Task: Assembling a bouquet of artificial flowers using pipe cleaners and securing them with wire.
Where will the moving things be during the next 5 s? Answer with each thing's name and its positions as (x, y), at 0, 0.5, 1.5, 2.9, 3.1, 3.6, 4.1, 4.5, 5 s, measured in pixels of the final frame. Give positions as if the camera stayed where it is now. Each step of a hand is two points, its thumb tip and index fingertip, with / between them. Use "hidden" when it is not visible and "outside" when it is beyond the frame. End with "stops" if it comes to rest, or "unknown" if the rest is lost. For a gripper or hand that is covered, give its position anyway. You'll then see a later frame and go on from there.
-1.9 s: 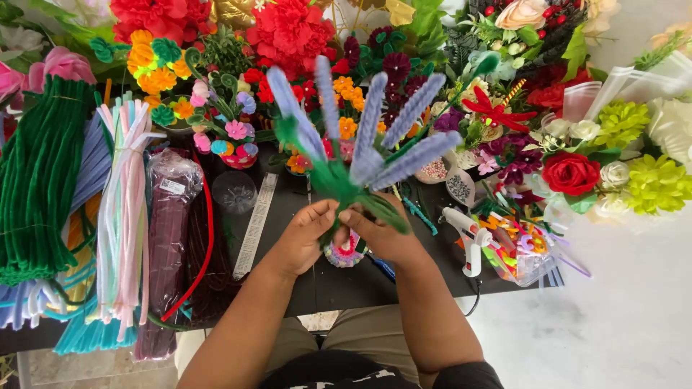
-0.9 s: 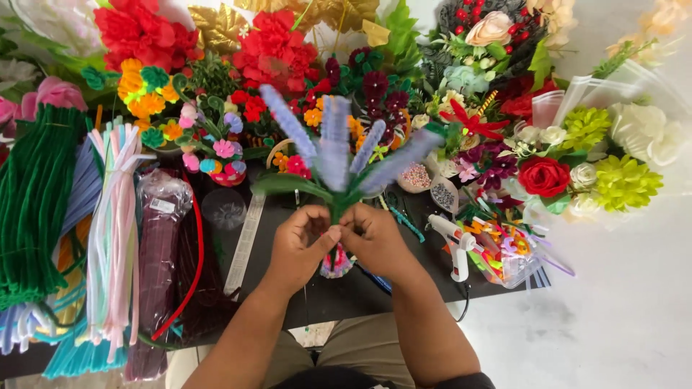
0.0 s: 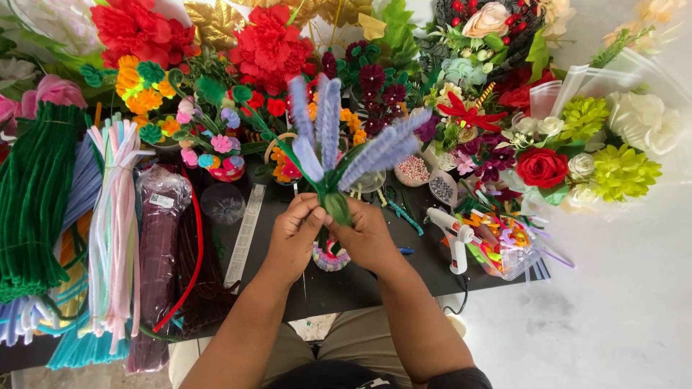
lavender pipe cleaner bouquet: (330, 151) (335, 149) (324, 161) (312, 140) (310, 141) (304, 153) (341, 195) (314, 148) (314, 146)
left hand: (322, 209)/(333, 217) (320, 206)/(321, 210) (326, 219)/(321, 212) (304, 196)/(313, 186) (303, 197)/(311, 187) (309, 202)/(323, 203) (324, 217)/(328, 208) (308, 201)/(323, 203) (322, 216)/(323, 200)
right hand: (325, 213)/(323, 224) (333, 218)/(326, 216) (328, 217)/(330, 229) (328, 203)/(325, 207) (331, 200)/(327, 208) (332, 205)/(325, 213) (337, 207)/(328, 205) (331, 220)/(327, 209) (329, 209)/(322, 209)

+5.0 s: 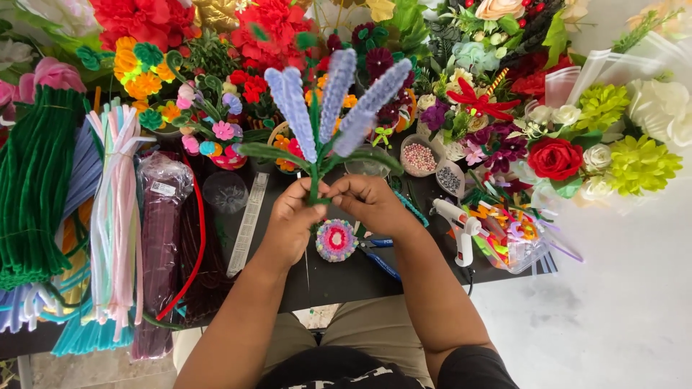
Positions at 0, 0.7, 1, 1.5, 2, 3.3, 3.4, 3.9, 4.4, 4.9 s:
lavender pipe cleaner bouquet: (319, 132) (322, 130) (312, 144) (293, 127) (301, 129) (304, 126) (304, 125) (310, 129) (309, 128) (321, 140)
left hand: (326, 205)/(328, 189) (315, 192)/(318, 180) (317, 197)/(326, 190) (314, 193)/(321, 171) (314, 197)/(323, 179) (308, 188)/(316, 174) (308, 188)/(316, 174) (314, 187)/(323, 174) (310, 186)/(319, 174) (312, 189)/(320, 182)

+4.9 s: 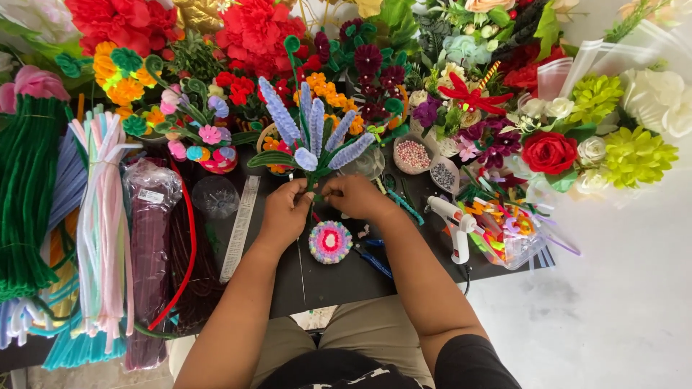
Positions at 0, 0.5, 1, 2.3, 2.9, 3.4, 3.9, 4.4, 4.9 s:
lavender pipe cleaner bouquet: (311, 140) (312, 141) (319, 142) (357, 146) (374, 146) (368, 150) (375, 147) (375, 159) (361, 135)
left hand: (305, 191)/(312, 183) (307, 194)/(310, 186) (310, 194)/(306, 184) (317, 194)/(318, 188) (322, 187)/(326, 191) (322, 188)/(323, 186) (330, 193)/(331, 193) (328, 191)/(325, 190) (320, 180)/(320, 180)
right hand: (328, 196)/(321, 196) (399, 191)/(400, 191) (386, 171)/(381, 156) (333, 190)/(335, 187) (323, 188)/(326, 189) (335, 195)/(336, 185) (329, 185)/(329, 173) (324, 191)/(323, 186) (329, 176)/(328, 177)

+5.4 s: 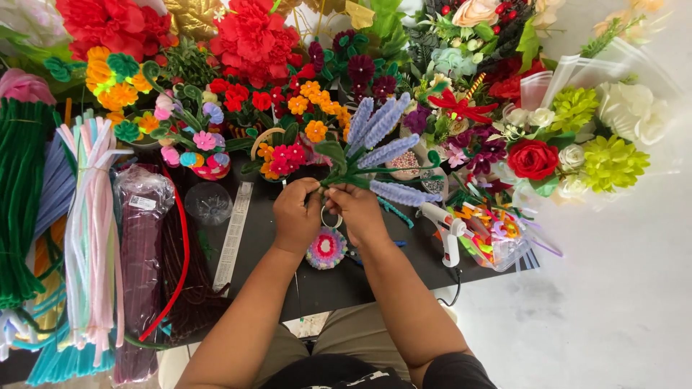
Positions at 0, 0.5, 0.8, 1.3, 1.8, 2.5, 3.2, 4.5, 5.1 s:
lavender pipe cleaner bouquet: (370, 157) (358, 146) (370, 157) (381, 162) (380, 164) (385, 171) (382, 193) (375, 200) (375, 200)
pastel pipe cleaner bundle: (91, 231) (91, 231) (91, 231) (91, 231) (91, 231) (91, 231) (76, 215) outside (76, 222)
few dark green pipe cleaners: hidden hidden hidden hidden hidden hidden hidden (66, 255) (181, 235)
left hand: (315, 188)/(319, 188) (315, 186)/(318, 182) (319, 192)/(323, 187) (327, 192)/(331, 191) (328, 198)/(330, 189) (230, 222)/(221, 208) (80, 253)/(38, 217) outside (176, 251)/(155, 217)
right hand: (332, 190)/(329, 190) (333, 188)/(331, 183) (327, 193)/(330, 188) (336, 189)/(332, 195) (335, 188)/(334, 194) (343, 187)/(341, 192) (325, 199)/(324, 211) (106, 298)/(101, 294) (199, 236)/(193, 226)

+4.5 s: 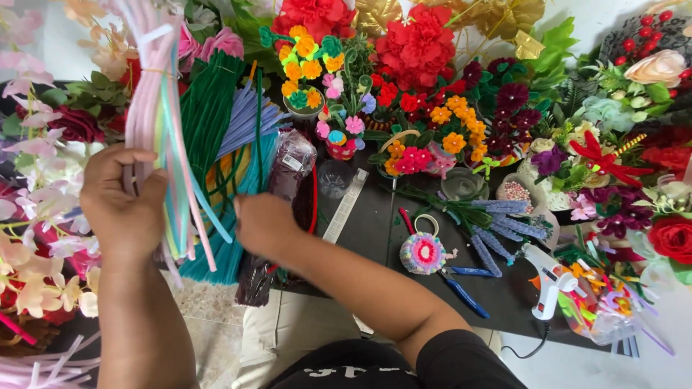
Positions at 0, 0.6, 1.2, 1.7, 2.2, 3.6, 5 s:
pastel pipe cleaner bundle: (157, 135) (265, 161) (254, 160) (274, 172) stops
few dark green pipe cleaners: (229, 184) (316, 197) (514, 276) (405, 244) (430, 247) (326, 208) (435, 235)
small round pink and lilac pipe cleaner pot: (423, 253) (423, 253) (423, 253) (423, 253) hidden (372, 206) (422, 214)
left hand: (158, 171)/(150, 158) (312, 209)/(309, 175) (284, 192)/(285, 185) (420, 223)/(430, 214) (435, 235)/(452, 230) (327, 199)/(338, 203) (429, 245)/(443, 259)
right hand: (245, 228)/(240, 224) (329, 202)/(326, 193) (538, 311)/(539, 297) (410, 301)/(407, 278) (426, 263)/(420, 263) (367, 212)/(368, 189) (456, 202)/(442, 198)

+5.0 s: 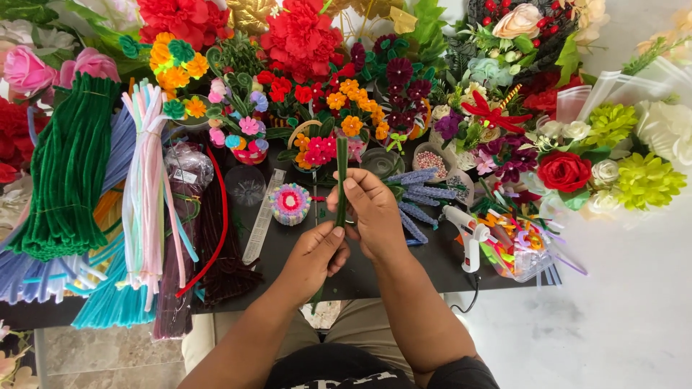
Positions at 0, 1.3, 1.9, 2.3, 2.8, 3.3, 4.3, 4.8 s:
few dark green pipe cleaners: (339, 216) (351, 217) (355, 225) (359, 226) (362, 221) (364, 223) (333, 225) (329, 212)
left hand: (339, 227)/(356, 237) (333, 208)/(339, 213) (338, 207)/(344, 214) (347, 215)/(351, 217) (348, 214)/(365, 215) (339, 211)/(356, 227) (304, 184)/(314, 189) (287, 173)/(325, 165)
right hand: (348, 180)/(337, 179) (353, 222)/(348, 223) (362, 233)/(358, 231) (368, 232)/(361, 228) (368, 225)/(362, 228) (370, 224)/(363, 227) (337, 237)/(333, 222) (342, 233)/(333, 241)

